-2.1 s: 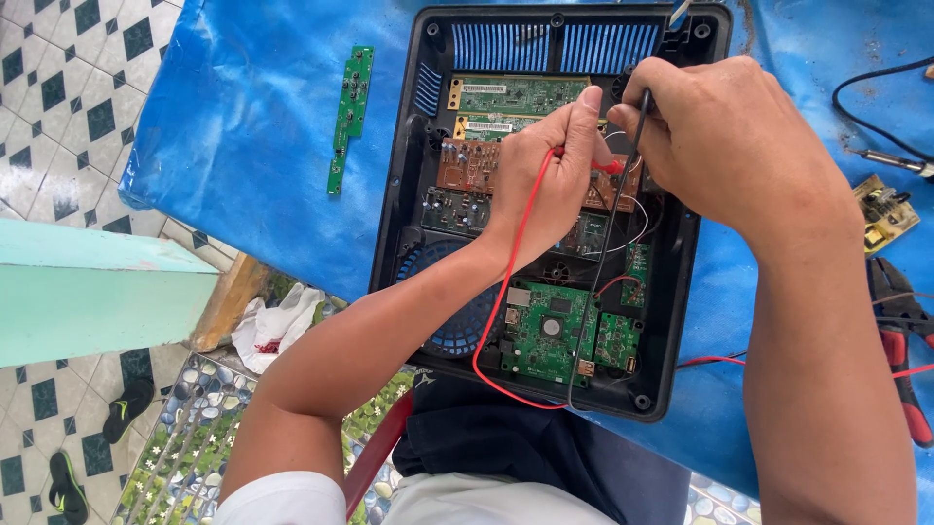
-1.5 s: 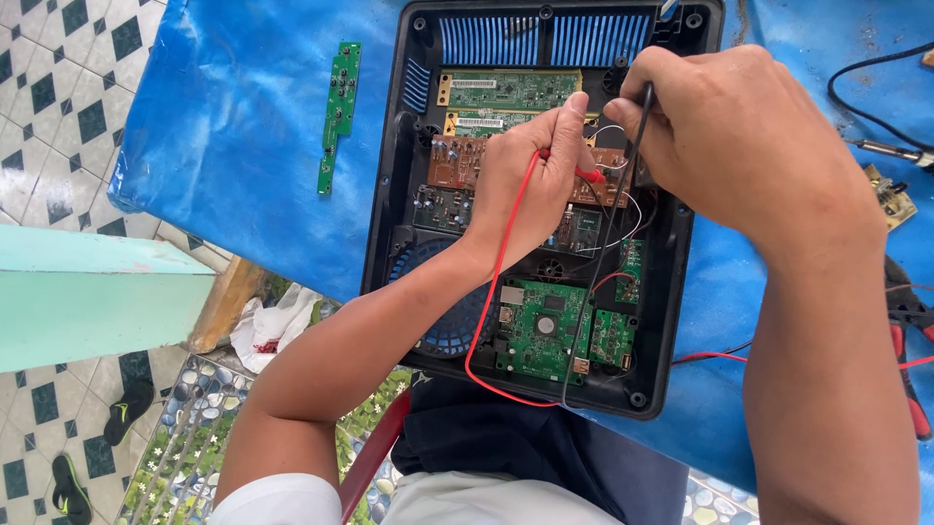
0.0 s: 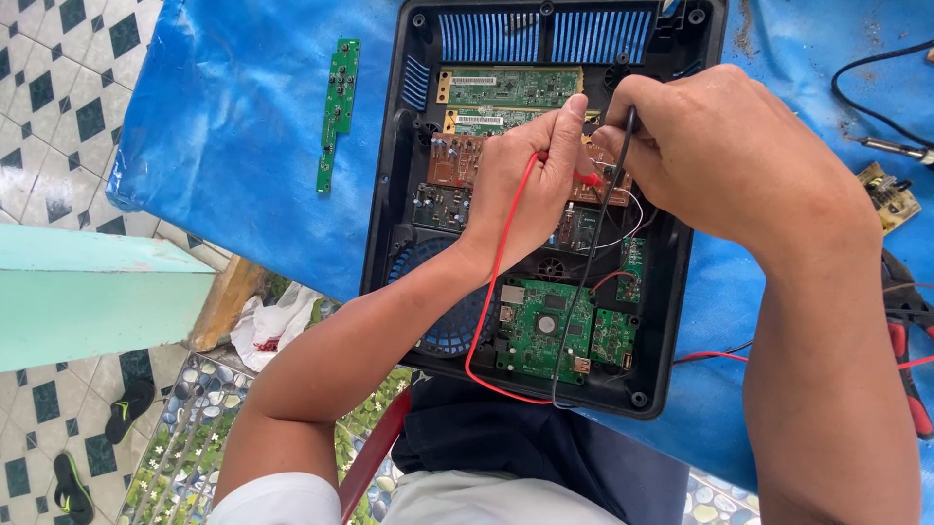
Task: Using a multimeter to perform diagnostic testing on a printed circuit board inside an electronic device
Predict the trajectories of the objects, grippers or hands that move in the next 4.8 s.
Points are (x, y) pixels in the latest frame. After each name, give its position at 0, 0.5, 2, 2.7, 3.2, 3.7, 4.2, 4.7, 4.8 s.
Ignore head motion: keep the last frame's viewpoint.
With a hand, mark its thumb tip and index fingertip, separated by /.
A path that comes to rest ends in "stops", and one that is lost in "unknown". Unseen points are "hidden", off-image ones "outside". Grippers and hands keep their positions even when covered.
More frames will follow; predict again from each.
red multimeter probe: (584, 176) (585, 177) (569, 176) (567, 176) (567, 175) (564, 174) (563, 173) (558, 169) (552, 166)
black multimeter probe: (629, 120) (622, 124) (601, 125) (597, 126) (599, 125) (596, 128) (595, 125) stops
left hand: (581, 107)/(590, 181) (583, 108)/(592, 177) (565, 101)/(572, 170) (567, 103)/(574, 169) (567, 102)/(574, 167) (563, 102)/(562, 168) (562, 102)/(564, 169) (554, 97)/(568, 162) (550, 92)/(560, 162)
right hand: (632, 132)/(632, 135) (640, 138)/(641, 149) (603, 131)/(629, 148) (602, 133)/(632, 150) (599, 135)/(627, 148) (589, 135)/(626, 146) (590, 133)/(620, 143) (593, 131)/(618, 146) (582, 129)/(606, 136)

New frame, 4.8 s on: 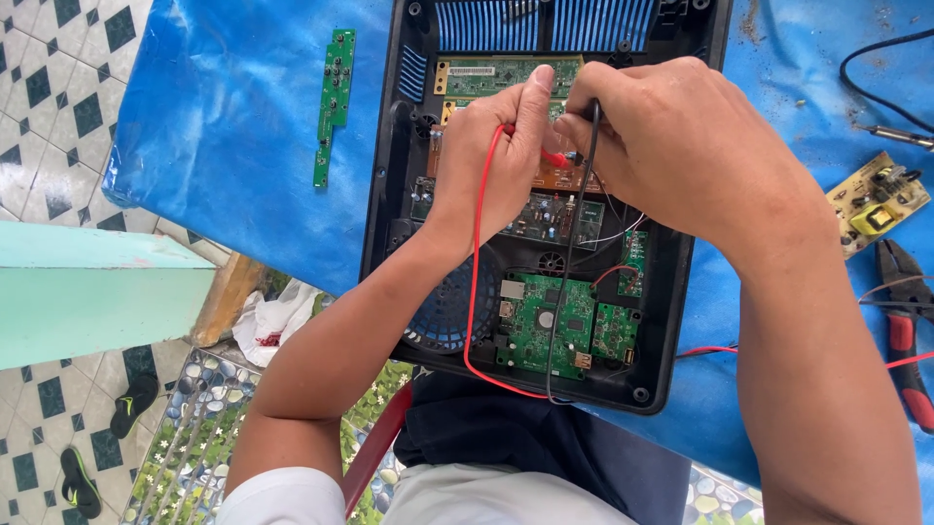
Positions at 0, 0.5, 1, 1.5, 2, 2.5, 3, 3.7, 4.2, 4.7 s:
red multimeter probe: (552, 157) (551, 161) (552, 162) (557, 168) (558, 169) (540, 157) (539, 162) (537, 144) stops
black multimeter probe: (594, 109) (587, 114) (584, 116) (592, 117) (589, 121) (581, 121) (575, 126) (585, 102) stops
left hand: (549, 80)/(560, 153) (551, 84)/(562, 154) (555, 86)/(565, 152) (560, 92)/(569, 163) (560, 90)/(568, 162) (538, 75)/(544, 156) (545, 82)/(539, 157) (531, 70)/(542, 146) stops
right hand: (582, 119)/(607, 126) (589, 121)/(613, 131) (586, 122)/(612, 135) (587, 126)/(621, 138) (597, 130)/(627, 144) (581, 133)/(600, 141) (566, 132)/(603, 147) (570, 104)/(589, 111) (573, 106)/(592, 109) (572, 108)/(587, 118)

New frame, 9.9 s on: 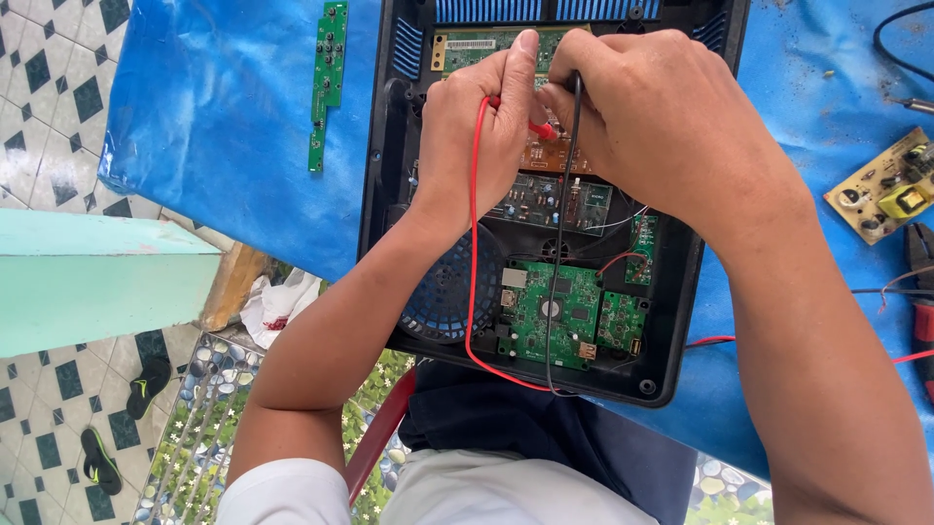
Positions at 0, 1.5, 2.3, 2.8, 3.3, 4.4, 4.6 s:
red multimeter probe: (540, 128) (532, 123) (522, 113) (512, 110) stops
black multimeter probe: (575, 83) (569, 85) (571, 83) (560, 76) (545, 92) stops
left hand: (531, 46)/(540, 120) (524, 42)/(528, 117) (510, 27)/(524, 120) (499, 28)/(514, 113) (500, 28)/(512, 106) stops
right hand: (571, 85)/(588, 92) (561, 87)/(581, 91) (567, 92)/(579, 87) (538, 73)/(557, 68) (534, 85)/(553, 93) (528, 81)/(546, 82) (530, 81)/(548, 86)

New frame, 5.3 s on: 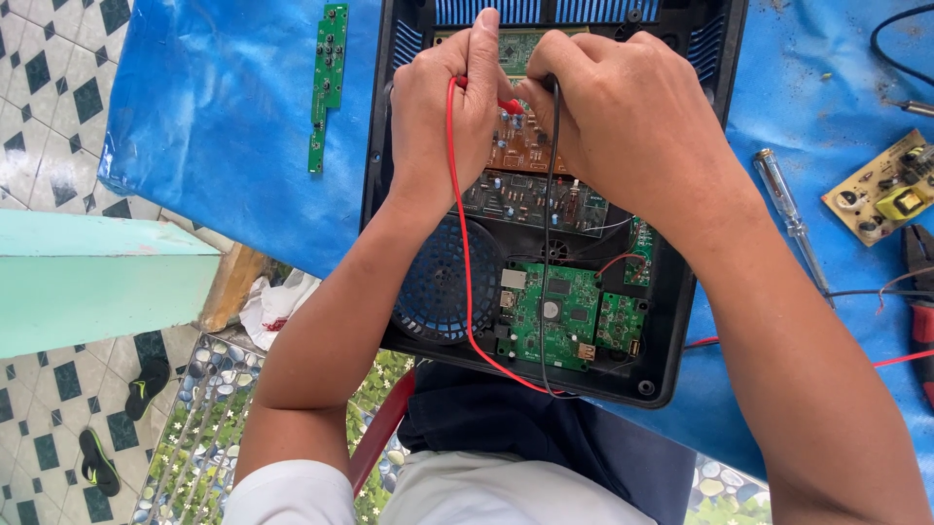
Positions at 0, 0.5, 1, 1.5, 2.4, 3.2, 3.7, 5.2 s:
red multimeter probe: (508, 105) (506, 122) (429, 251) (496, 224) (507, 225) (522, 224) stops
black multimeter probe: (550, 83) (559, 77) (552, 96) (623, 165) (627, 192) (639, 193) (628, 201) (622, 204)
left hand: (492, 23)/(506, 102) (490, 32)/(510, 126) (386, 198)/(432, 264) (466, 172)/(505, 236) (475, 170)/(520, 230) (492, 166)/(533, 227) (494, 168)/(534, 229) (486, 172)/(528, 231)
right hand: (531, 76)/(547, 78) (538, 71)/(557, 76) (528, 94)/(544, 91) (593, 176)/(600, 170) (601, 186)/(600, 191) (606, 180)/(611, 186) (593, 187)/(595, 190) (587, 190)/(591, 187)

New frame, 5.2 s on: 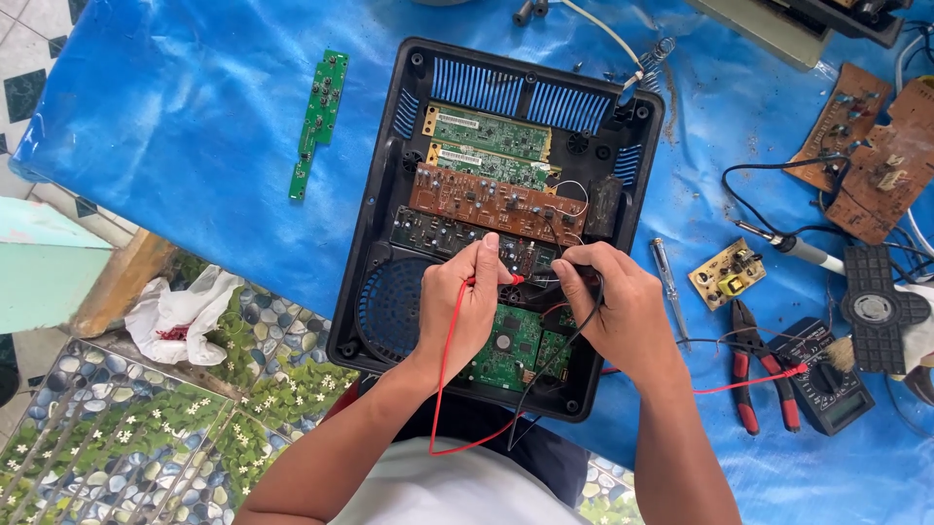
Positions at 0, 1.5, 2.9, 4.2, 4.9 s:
red multimeter probe: (509, 280) (495, 268) stops
black multimeter probe: (581, 274) (534, 244) stops
left hand: (488, 239)/(511, 284) (474, 228)/(500, 272) stops
right hand: (558, 262)/(560, 258) (512, 239)/(521, 239) (515, 241)/(519, 240) (508, 238)/(517, 239) (507, 240)/(517, 243)

